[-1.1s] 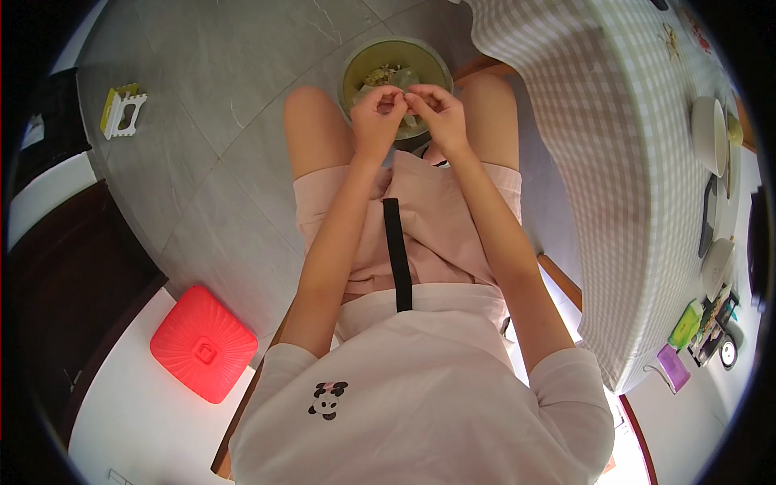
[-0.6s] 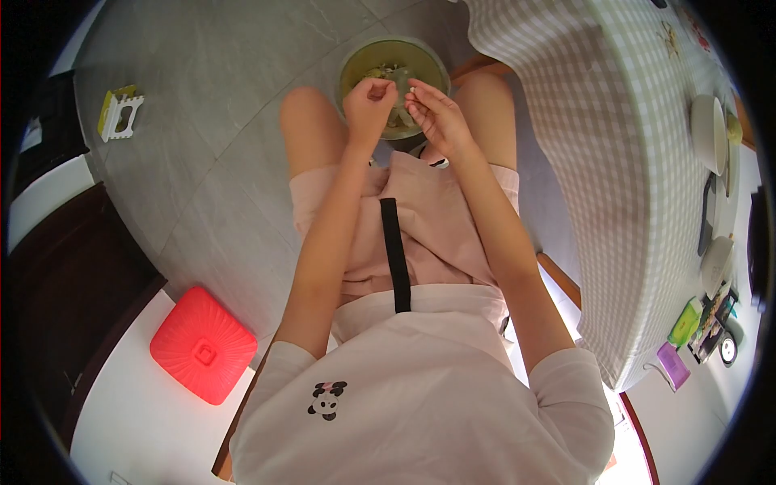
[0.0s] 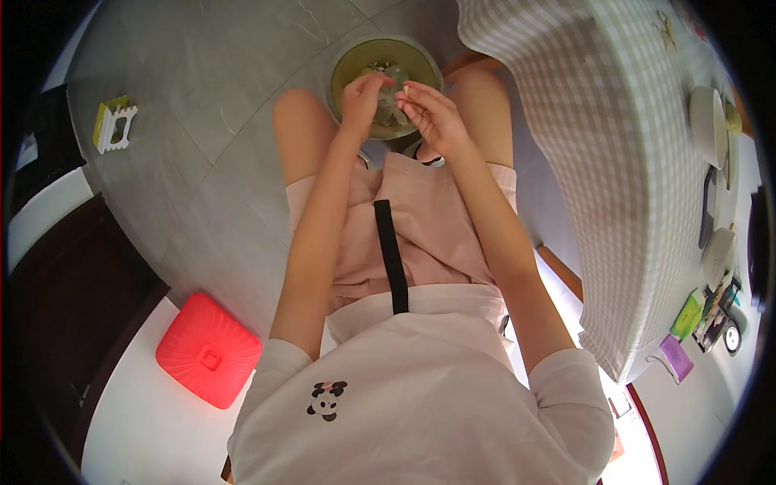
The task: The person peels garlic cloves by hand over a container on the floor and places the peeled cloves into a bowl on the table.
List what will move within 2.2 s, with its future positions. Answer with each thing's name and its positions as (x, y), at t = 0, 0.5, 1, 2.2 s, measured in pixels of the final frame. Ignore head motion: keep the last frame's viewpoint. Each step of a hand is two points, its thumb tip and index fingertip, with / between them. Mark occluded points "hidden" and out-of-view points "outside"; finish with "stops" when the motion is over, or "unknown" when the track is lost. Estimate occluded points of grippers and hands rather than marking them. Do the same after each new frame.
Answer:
left hand: (381, 81)/(390, 83) (393, 91)/(398, 91) (396, 95)/(400, 95) (392, 99)/(394, 92)

